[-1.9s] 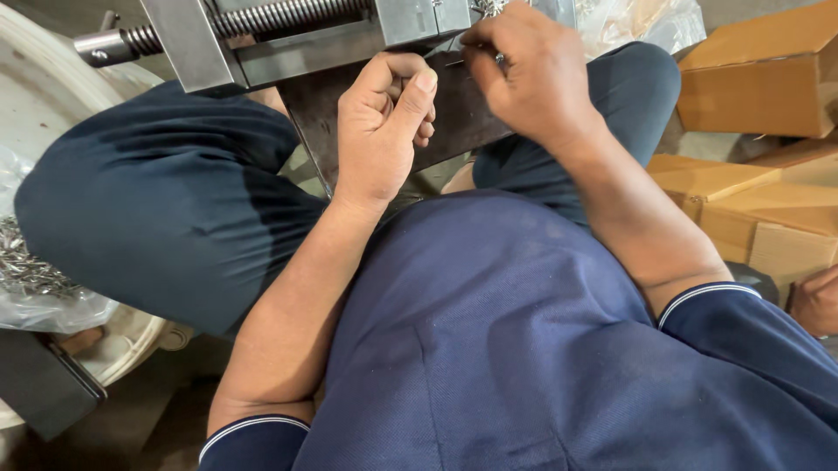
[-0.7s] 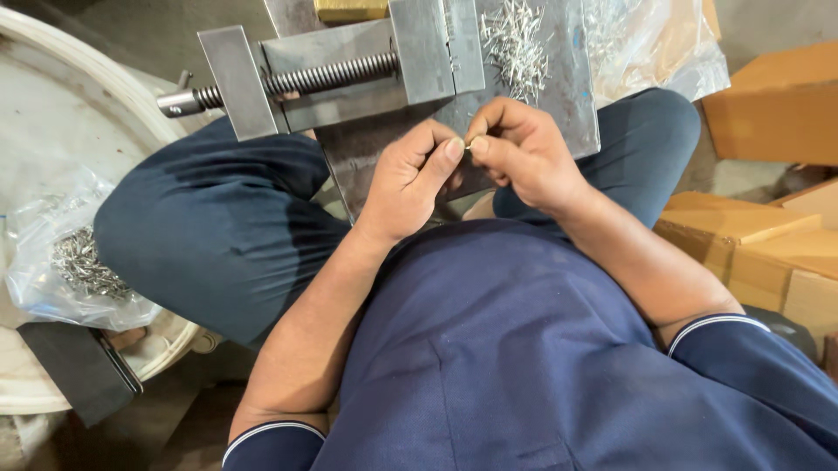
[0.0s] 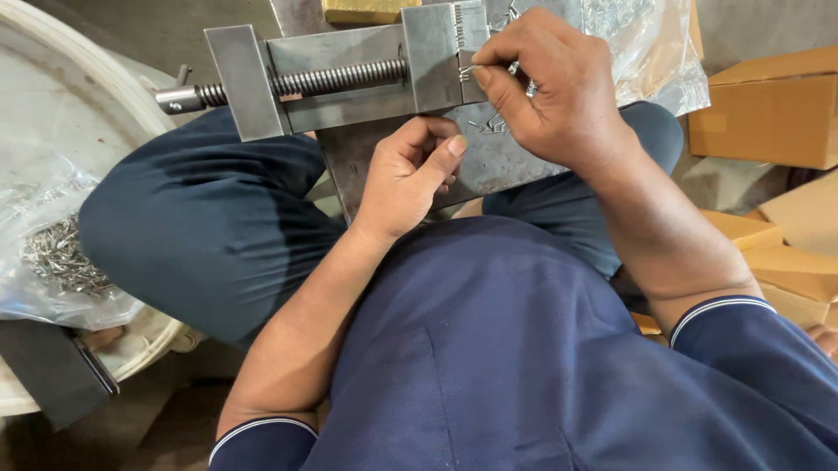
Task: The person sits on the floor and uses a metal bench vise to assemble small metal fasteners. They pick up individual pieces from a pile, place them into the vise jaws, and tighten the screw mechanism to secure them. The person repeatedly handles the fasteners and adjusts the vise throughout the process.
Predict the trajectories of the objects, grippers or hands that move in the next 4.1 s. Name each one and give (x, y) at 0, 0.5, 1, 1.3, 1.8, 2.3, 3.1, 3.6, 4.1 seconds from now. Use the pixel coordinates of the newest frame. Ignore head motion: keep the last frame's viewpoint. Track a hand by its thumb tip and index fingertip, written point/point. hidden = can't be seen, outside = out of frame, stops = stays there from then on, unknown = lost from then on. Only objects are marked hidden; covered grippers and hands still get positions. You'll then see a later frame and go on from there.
small bent metal pin: hidden hidden (474, 127) (475, 121) (472, 149) (474, 64) (464, 51) hidden hidden
left hand: (459, 144)/(458, 145) (455, 143)/(457, 141) (455, 146)/(456, 139) (459, 148)/(459, 131) (463, 147)/(463, 165) (473, 153)/(469, 151) (474, 153)/(470, 147) (464, 158)/(463, 148) (464, 156)/(461, 148)
right hand: (484, 69)/(490, 63) (511, 90)/(513, 79) (492, 137)/(493, 128) (488, 135)/(491, 130) (481, 153)/(485, 145) (489, 58)/(498, 53) (479, 59)/(481, 54) (520, 126)/(520, 121) (502, 149)/(500, 144)

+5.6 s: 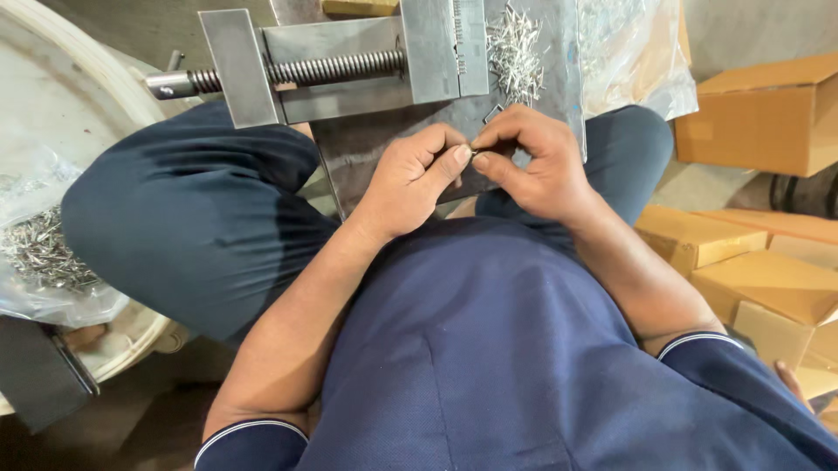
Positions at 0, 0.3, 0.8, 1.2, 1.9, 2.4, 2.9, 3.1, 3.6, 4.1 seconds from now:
small bent metal pin: (473, 152) (470, 126) (465, 73) hidden hidden hidden hidden hidden hidden hidden
small bent metal pin: hidden hidden hidden hidden hidden (469, 144) (468, 86) (466, 76) hidden hidden
left hand: (465, 152)/(466, 160) (461, 145)/(466, 140) (468, 148)/(466, 133) (462, 151)/(462, 135) (460, 150)/(460, 135) (462, 149)/(462, 161) (466, 151)/(465, 139) stops
right hand: (479, 154)/(482, 142) (483, 122)/(491, 114) (481, 76)/(487, 72) (517, 93)/(520, 85) (479, 131)/(483, 125) (481, 142)/(478, 136) (484, 86)/(492, 84) (480, 77)/(486, 75) (505, 91)/(508, 81) (487, 104)/(491, 92)

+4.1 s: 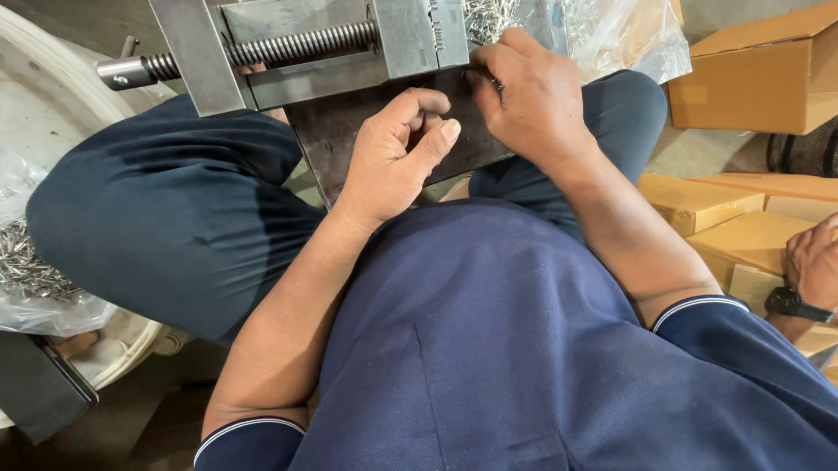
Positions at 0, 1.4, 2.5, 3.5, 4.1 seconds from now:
small bent metal pin: hidden (453, 113) (447, 47) hidden hidden
small bent metal pin: hidden hidden hidden (476, 102) (453, 116)
left hand: (454, 129)/(450, 116) (448, 129)/(442, 131) (447, 125)/(436, 108) (445, 125)/(433, 112) (449, 126)/(445, 105)
right hand: (473, 75)/(476, 62) (465, 116)/(460, 109) (465, 45)/(468, 43) (483, 112)/(485, 100) (476, 107)/(472, 113)

